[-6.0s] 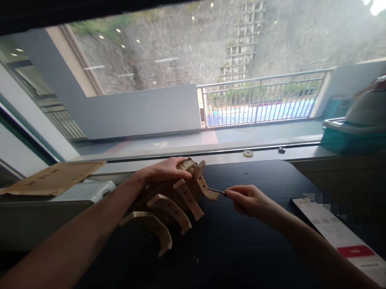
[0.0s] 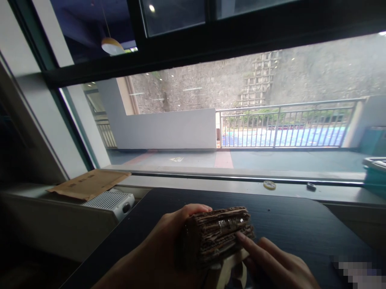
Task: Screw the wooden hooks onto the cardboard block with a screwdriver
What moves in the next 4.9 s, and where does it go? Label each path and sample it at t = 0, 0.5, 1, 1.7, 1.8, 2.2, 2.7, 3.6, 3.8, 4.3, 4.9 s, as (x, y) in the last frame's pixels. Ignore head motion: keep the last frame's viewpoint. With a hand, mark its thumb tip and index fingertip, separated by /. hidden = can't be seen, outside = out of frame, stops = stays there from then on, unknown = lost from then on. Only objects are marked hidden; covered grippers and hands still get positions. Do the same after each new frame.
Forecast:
cardboard block with wooden hooks: (218, 250) (196, 243) (191, 249) (196, 233) (196, 231) (204, 221) (208, 224) stops
black-handled screwdriver: hidden (280, 240) (285, 246) (252, 229) (252, 226) (254, 222) (255, 228) (256, 232) (257, 225) (256, 223) (253, 226)
left hand: (214, 282)/(212, 211) (194, 240)/(198, 197) (190, 234)/(192, 194) (215, 207)/(211, 186) (217, 206)/(212, 186) (229, 200)/(222, 191) (235, 205)/(226, 196) stops

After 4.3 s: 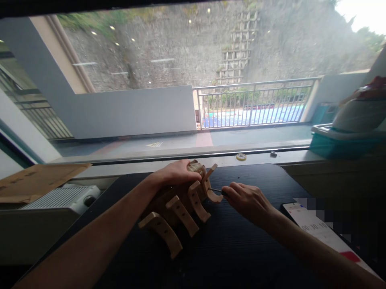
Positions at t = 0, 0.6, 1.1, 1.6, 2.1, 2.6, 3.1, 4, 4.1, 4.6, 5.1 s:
right hand: (229, 196)/(224, 196) (228, 198)/(220, 198) (219, 195)/(217, 193) (217, 194)/(214, 193) (227, 199)/(217, 197) (220, 195)/(220, 188) (231, 195)/(227, 195) (227, 198)/(224, 197) (225, 197)/(225, 198) (228, 197)/(225, 187) (227, 194)/(225, 199)

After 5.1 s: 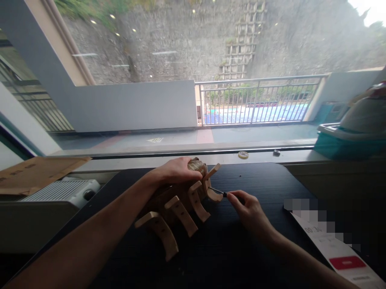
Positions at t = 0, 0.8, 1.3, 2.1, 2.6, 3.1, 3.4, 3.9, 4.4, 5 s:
cardboard block with wooden hooks: (174, 203) (162, 206) (163, 207) (167, 206) (166, 206) (167, 209) (167, 210) (169, 214) (172, 213) (171, 210)
black-handled screwdriver: (226, 195) (230, 198) (224, 193) (221, 197) (222, 194) (229, 197) (229, 199) (230, 200) (232, 201) (231, 196)
left hand: (202, 177)/(197, 172) (189, 173)/(193, 172) (193, 176)/(193, 175) (198, 176)/(199, 176) (197, 177)/(198, 176) unknown
right hand: (228, 193)/(226, 197) (234, 206)/(227, 194) (219, 200)/(220, 186) (215, 203)/(215, 193) (217, 201)/(217, 190) (235, 205)/(225, 194) (235, 207)/(224, 196) (245, 210)/(227, 198) (250, 212)/(227, 198) (238, 203)/(226, 194)

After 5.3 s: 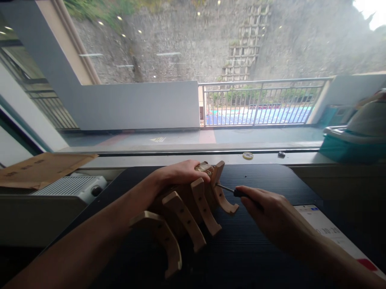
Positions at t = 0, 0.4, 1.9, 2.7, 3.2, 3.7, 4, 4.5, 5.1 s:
left hand: (211, 180)/(207, 177) (209, 178)/(204, 175) (215, 186)/(208, 179) (214, 186)/(207, 180) (212, 182)/(205, 177) stops
right hand: (244, 200)/(233, 190) (248, 204)/(230, 193) (247, 203)/(238, 192) (247, 206)/(241, 209) (239, 193)/(237, 189) (237, 187)/(233, 190) (243, 197)/(235, 193) (239, 198)/(236, 192) (234, 197)/(231, 194)

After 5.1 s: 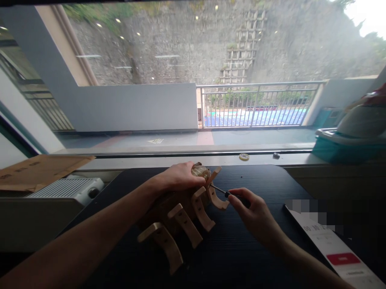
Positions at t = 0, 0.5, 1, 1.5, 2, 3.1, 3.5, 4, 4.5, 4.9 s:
cardboard block with wooden hooks: (177, 208) (174, 208) (174, 209) (175, 210) (174, 211) (174, 210) (173, 208) (171, 206) stops
right hand: (230, 197)/(227, 194) (228, 195)/(226, 191) (230, 202)/(222, 198) (229, 199)/(223, 190) (224, 193)/(221, 194) (228, 200)/(217, 197) (222, 199)/(222, 195) (238, 203)/(227, 191) (232, 200)/(223, 192) (237, 196)/(222, 192)

